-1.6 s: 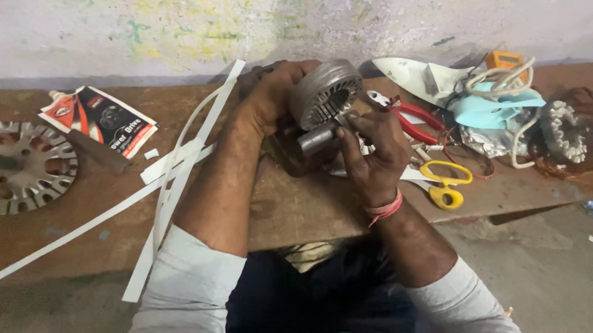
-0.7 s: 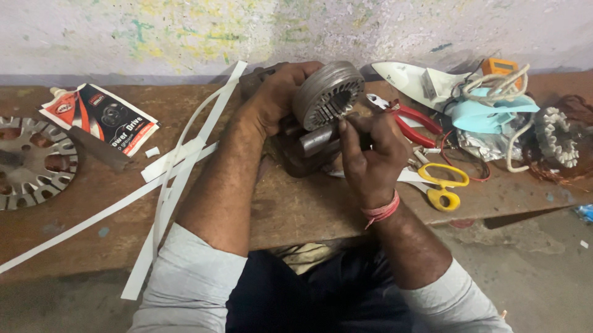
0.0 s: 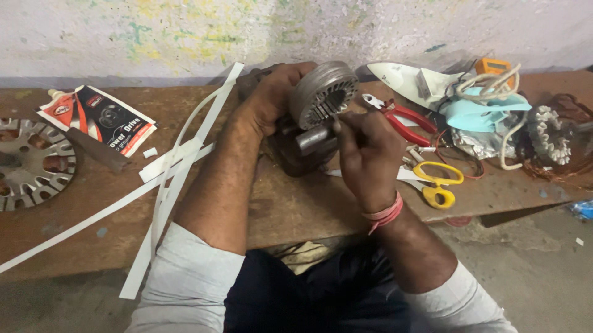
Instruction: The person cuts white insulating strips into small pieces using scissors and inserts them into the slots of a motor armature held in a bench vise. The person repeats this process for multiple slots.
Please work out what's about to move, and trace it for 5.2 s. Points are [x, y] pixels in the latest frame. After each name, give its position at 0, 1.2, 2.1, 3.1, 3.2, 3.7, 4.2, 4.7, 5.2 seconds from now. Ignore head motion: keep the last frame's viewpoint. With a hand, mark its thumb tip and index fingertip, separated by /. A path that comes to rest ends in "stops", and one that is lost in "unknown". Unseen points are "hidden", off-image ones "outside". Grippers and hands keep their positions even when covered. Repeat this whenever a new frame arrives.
left hand: [320, 98]/[327, 89] [322, 95]/[330, 87] [321, 92]/[326, 93] [318, 94]/[326, 90] [318, 95]/[327, 90] [318, 96]/[325, 91] [313, 87]/[324, 75] [314, 92]/[329, 85] [317, 96]/[329, 89]
right hand: [338, 124]/[344, 119] [351, 125]/[361, 121] [345, 138]/[346, 119] stops

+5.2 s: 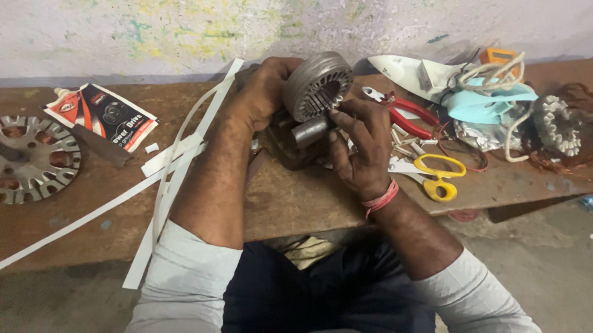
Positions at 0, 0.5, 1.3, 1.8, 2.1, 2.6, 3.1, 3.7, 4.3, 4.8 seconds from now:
small white insulation piece: hidden hidden hidden hidden hidden hidden hidden [355, 149] [362, 160] [359, 168]
left hand: [311, 88]/[323, 81] [309, 86]/[322, 81] [308, 85]/[321, 79] [302, 81]/[306, 63] [284, 45]/[288, 45] [265, 34]/[272, 47] [269, 35]/[274, 48] [352, 112]/[346, 104] [359, 174]/[359, 159] [359, 173]/[350, 165]
right hand: [336, 132]/[335, 112] [331, 109]/[344, 105] [334, 124]/[336, 110] [336, 131]/[340, 115] [403, 137]/[410, 120] [367, 153]/[364, 138] [354, 146]/[349, 132] [381, 157]/[375, 142] [366, 169]/[363, 161] [365, 179]/[365, 165]

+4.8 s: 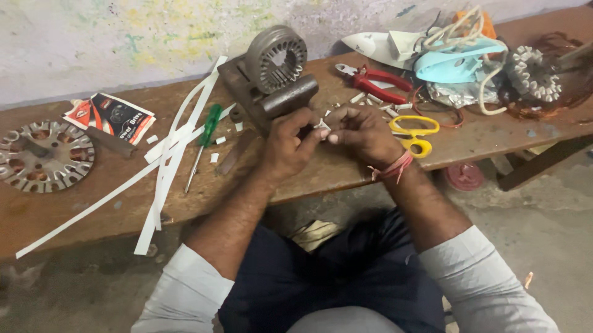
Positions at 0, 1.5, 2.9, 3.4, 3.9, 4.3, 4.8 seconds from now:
small white insulation piece: [323, 126] hidden [310, 159] [308, 157] [308, 157] [308, 163] [307, 152]
left hand: [325, 131]/[317, 125] [313, 158]/[308, 151] [306, 159]/[308, 153] [297, 162]/[304, 152] [302, 177]/[305, 163] [304, 178]/[309, 158] [299, 156]/[297, 151]
right hand: [333, 138]/[331, 125] [326, 156]/[325, 157] [342, 147]/[335, 131] [336, 145]/[327, 129] [337, 144]/[327, 127] [338, 139]/[334, 135] [334, 146]/[331, 131]

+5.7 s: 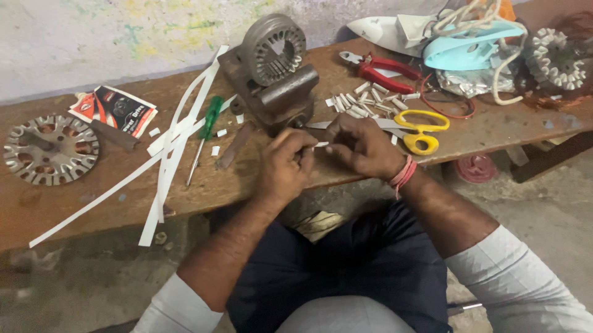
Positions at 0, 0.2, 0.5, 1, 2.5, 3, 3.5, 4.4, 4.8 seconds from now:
small white insulation piece: hidden hidden hidden hidden hidden hidden [345, 85] [318, 143] [316, 148]
right hand: [331, 148]/[329, 141] [331, 151]/[332, 142] [333, 148]/[333, 138] [339, 142]/[334, 136] [377, 76]/[386, 61] [336, 104]/[331, 96] [349, 88]/[345, 72] [326, 146]/[321, 136] [321, 151]/[325, 145]

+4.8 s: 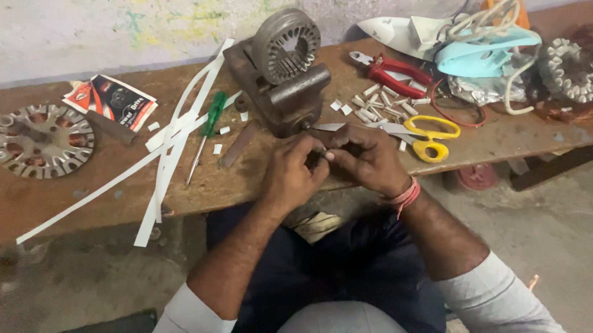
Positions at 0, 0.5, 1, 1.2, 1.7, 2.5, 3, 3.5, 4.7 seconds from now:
yellow-handled scissors: [404, 133] [404, 133] [404, 133] [404, 133] [404, 133] [404, 133] [404, 133] [404, 127] [409, 114]
left hand: [325, 160]/[317, 149] [320, 157]/[318, 151] [323, 154]/[318, 152] [315, 148]/[315, 145] [318, 156]/[311, 149] [316, 156]/[317, 145] [315, 153]/[310, 148] [322, 166]/[321, 151] [332, 192]/[329, 155]
right hand: [330, 155]/[334, 150] [331, 157]/[336, 157] [333, 153]/[333, 146] [334, 151]/[326, 142] [333, 146]/[328, 143] [331, 160]/[328, 150] [346, 130]/[348, 117] [348, 132]/[346, 113] [349, 147]/[351, 141]

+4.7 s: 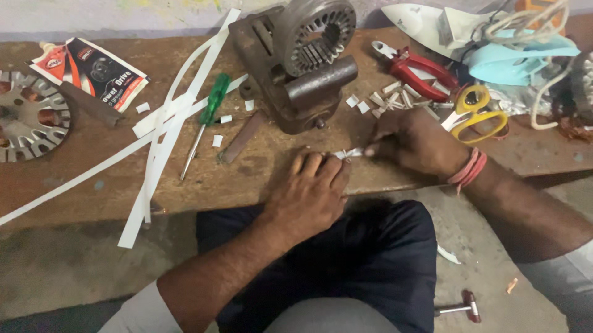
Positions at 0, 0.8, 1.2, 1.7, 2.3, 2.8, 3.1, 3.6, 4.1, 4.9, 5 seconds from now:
yellow-handled scissors: [445, 127] [449, 131] [456, 161] [453, 161] [457, 165] [473, 168] [468, 172] [453, 147] [449, 131] [460, 147] [469, 152]
left hand: [346, 201]/[347, 162] [345, 203]/[345, 162] [350, 207]/[345, 158] [351, 207]/[343, 160] [348, 211]/[343, 158] [350, 215]/[346, 163] [349, 214]/[346, 162] [350, 211]/[345, 168] [350, 212]/[349, 172] [350, 213]/[347, 175] [351, 212]/[347, 170]
right hand: [369, 154]/[371, 147] [366, 141]/[367, 131] [378, 168]/[364, 153] [377, 175]/[359, 151] [379, 184]/[359, 159] [396, 157]/[385, 139] [380, 161]/[372, 142] [362, 152]/[357, 144] [362, 146]/[360, 142] [368, 142]/[365, 130] [375, 144]/[369, 131]

